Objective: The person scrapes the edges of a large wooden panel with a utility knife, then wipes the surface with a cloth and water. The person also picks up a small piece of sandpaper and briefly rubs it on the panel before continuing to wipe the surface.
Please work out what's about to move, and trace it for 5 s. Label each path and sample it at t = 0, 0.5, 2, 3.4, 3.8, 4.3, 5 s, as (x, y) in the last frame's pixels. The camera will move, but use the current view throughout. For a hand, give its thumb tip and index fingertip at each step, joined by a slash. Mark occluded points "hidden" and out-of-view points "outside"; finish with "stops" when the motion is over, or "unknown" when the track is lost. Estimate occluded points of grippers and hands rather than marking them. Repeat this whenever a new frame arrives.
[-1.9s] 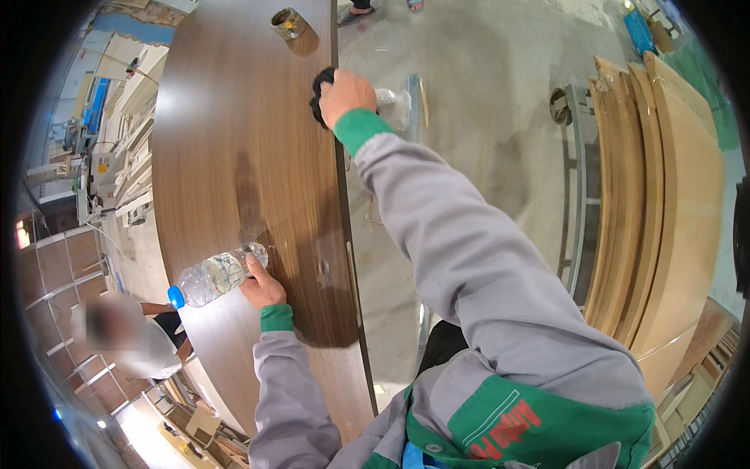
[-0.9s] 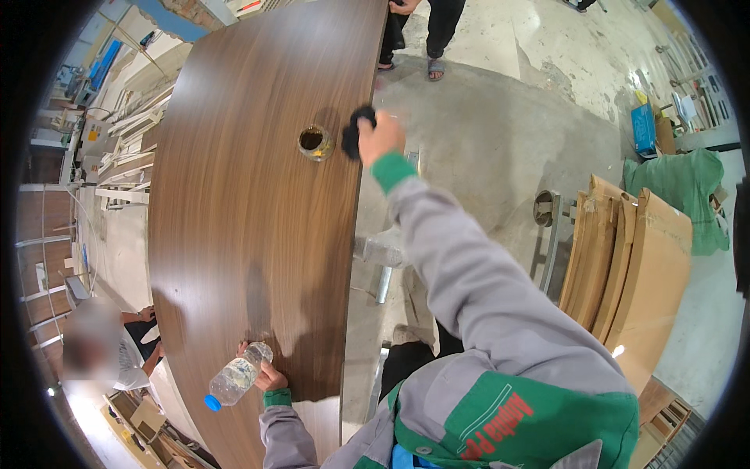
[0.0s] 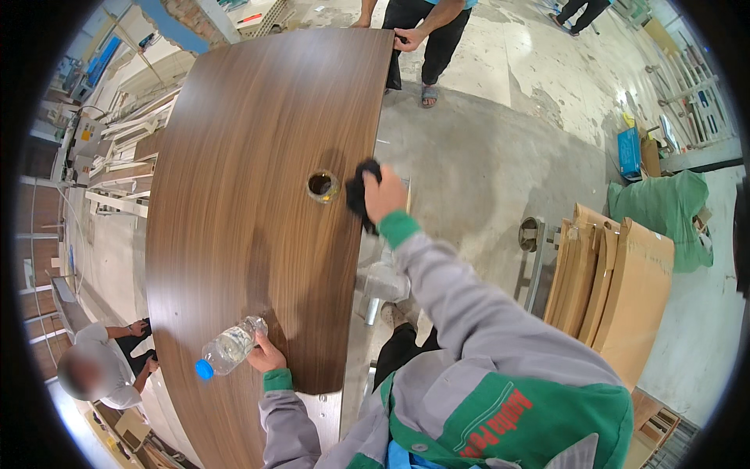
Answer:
small black wiping cloth: (362, 193) (344, 224) (598, 58) hidden (645, 96) (652, 104) (640, 85)
glossy reddish-brown scrap sheet: hidden hidden hidden (697, 221) (697, 221) (696, 226) (709, 194)
left hand: (255, 332)/(247, 328) (260, 290)/(253, 291) (594, 29)/(592, 22) (629, 76)/(625, 76) (650, 107)/(646, 104) (656, 114)/(652, 112) (651, 108)/(647, 107)
right hand: (366, 174)/(375, 177) (364, 225)/(361, 221) (608, 55)/(595, 56) (681, 156)/(679, 166) (693, 164)/(689, 171) (698, 217)/(697, 226) (719, 194)/(716, 194)

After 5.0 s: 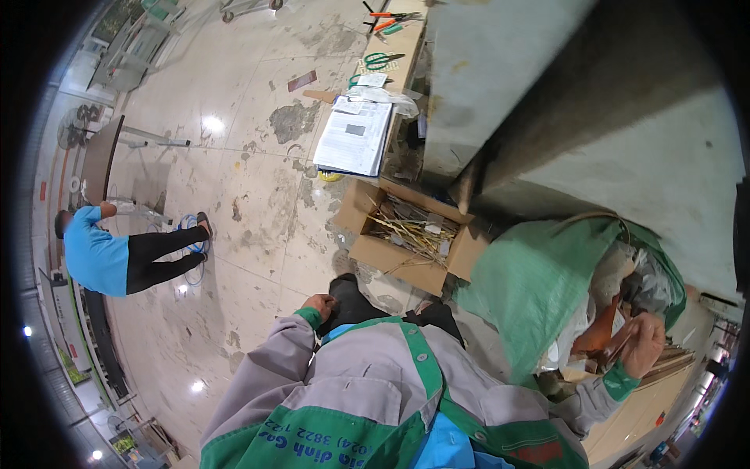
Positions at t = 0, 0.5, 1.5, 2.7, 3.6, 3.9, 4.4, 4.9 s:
small black wiping cloth: (274, 268) (250, 256) hidden (227, 102) (240, 76) (231, 118) (223, 242) (619, 398)
maroon piece of sandpaper: (302, 81) (302, 81) (302, 81) (299, 91) (222, 98) (202, 137) (217, 239) (234, 399)
left hand: (333, 299)/(333, 302) (256, 238)/(261, 240) (229, 128)/(229, 130) (232, 104)/(231, 102) (225, 91)/(228, 93) (203, 134)/(210, 136) (207, 245)/(211, 244) (606, 441)/(653, 415)
right hand: (648, 323)/(635, 318) (303, 147)/(310, 147) (308, 92)/(316, 94) (304, 95)/(314, 85) (226, 86)/(229, 92) (208, 136)/(212, 141) (240, 251)/(241, 253) (227, 404)/(234, 403)

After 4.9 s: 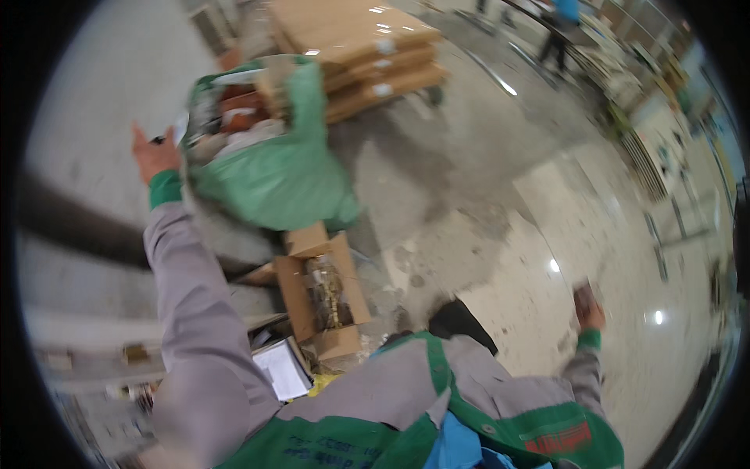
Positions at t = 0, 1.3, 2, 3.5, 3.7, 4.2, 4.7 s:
small black wiping cloth: (157, 141) (515, 50) (543, 39) (558, 30) (560, 33) (555, 33) (551, 24)
maroon piece of sandpaper: (584, 297) (532, 25) (567, 23) (576, 23) (579, 28) (573, 27) (567, 22)
left hand: (168, 118)/(150, 118) (520, 56)/(519, 46) (547, 35)/(552, 41) (565, 33)/(564, 35) (566, 34)/(564, 37) (561, 32)/(558, 34) (556, 22)/(559, 23)
right hand: (590, 298)/(584, 293) (530, 51)/(527, 53) (558, 46)/(554, 42) (570, 36)/(568, 35) (570, 38)/(567, 37) (561, 34)/(561, 36) (552, 29)/(551, 31)

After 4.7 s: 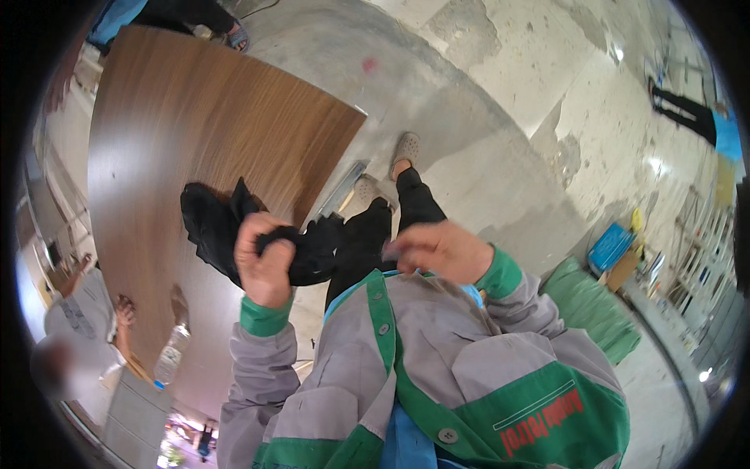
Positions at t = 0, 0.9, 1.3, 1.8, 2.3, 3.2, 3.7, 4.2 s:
small black wiping cloth: (306, 250) (309, 148) (284, 157) (289, 157) (284, 158) (245, 183) stops
maroon piece of sandpaper: (393, 251) (386, 123) (342, 141) (377, 95) (368, 104) (337, 107) (352, 119) (356, 124)
left hand: (287, 244)/(284, 231) (333, 133)/(314, 132) (292, 135)/(282, 139) (277, 134)/(278, 135) (264, 137)/(268, 128) (322, 152)/(324, 137) (314, 142)/(314, 129) (309, 139)/(313, 128)
right hand: (409, 251)/(391, 240) (390, 141)/(388, 116) (354, 147)/(356, 131) (373, 126)/(379, 104) (362, 134)/(363, 114) (368, 121)/(352, 114) (364, 114)/(347, 109) (384, 147)/(376, 128)

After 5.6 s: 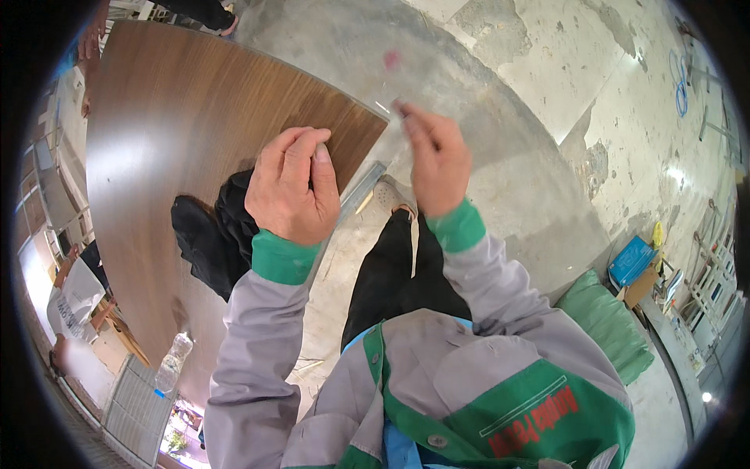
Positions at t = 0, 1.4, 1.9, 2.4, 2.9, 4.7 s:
small black wiping cloth: (237, 202) (284, 184) (323, 169) (266, 194) (235, 172) (220, 135)
maroon piece of sandpaper: (401, 109) (374, 90) (466, 152) (432, 129) (444, 90) (391, 148)
left hand: (318, 148)/(321, 132) (267, 165)/(266, 143) (344, 175)/(308, 128) (283, 211)/(289, 191) (268, 193)/(269, 162) (271, 126)/(265, 117)
right hand: (417, 126)/(412, 106) (405, 110)/(386, 95) (474, 160)/(461, 149) (446, 157)/(443, 136) (445, 119)/(441, 96) (399, 150)/(397, 127)

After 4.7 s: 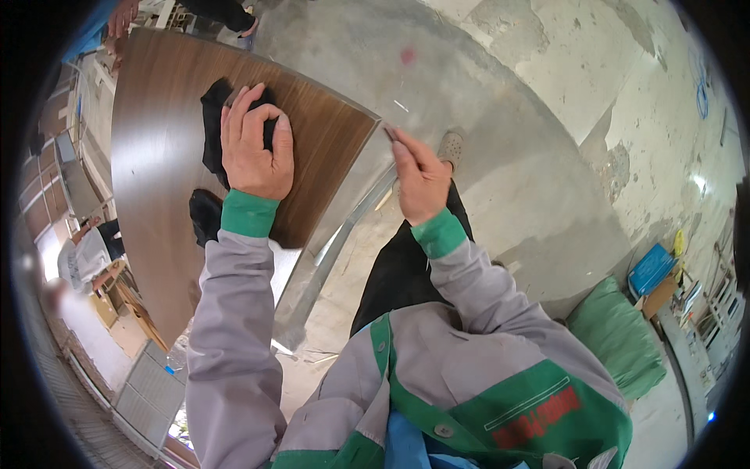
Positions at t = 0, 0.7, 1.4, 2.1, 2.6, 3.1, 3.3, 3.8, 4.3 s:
small black wiping cloth: (234, 123) (234, 123) (240, 115) (278, 144) (238, 167) (244, 168) (243, 185) (296, 108) (332, 104)
maroon piece of sandpaper: (390, 134) (369, 131) (477, 77) (478, 112) (370, 117) (308, 86) (271, 69) (505, 81) (474, 32)
left hand: (279, 114)/(273, 107) (286, 107)/(280, 97) (313, 115)/(309, 84) (360, 165)/(358, 120) (284, 141)/(251, 121) (279, 156)/(251, 136) (283, 160)/(248, 138) (384, 75)/(349, 42) (408, 114)/(404, 79)
right hand: (398, 136)/(396, 115) (383, 150)/(374, 128) (462, 96)/(464, 77) (479, 126)/(480, 107) (400, 113)/(372, 100) (323, 68)/(295, 78) (293, 55)/(272, 65) (513, 79)/(498, 79) (485, 41)/(478, 30)

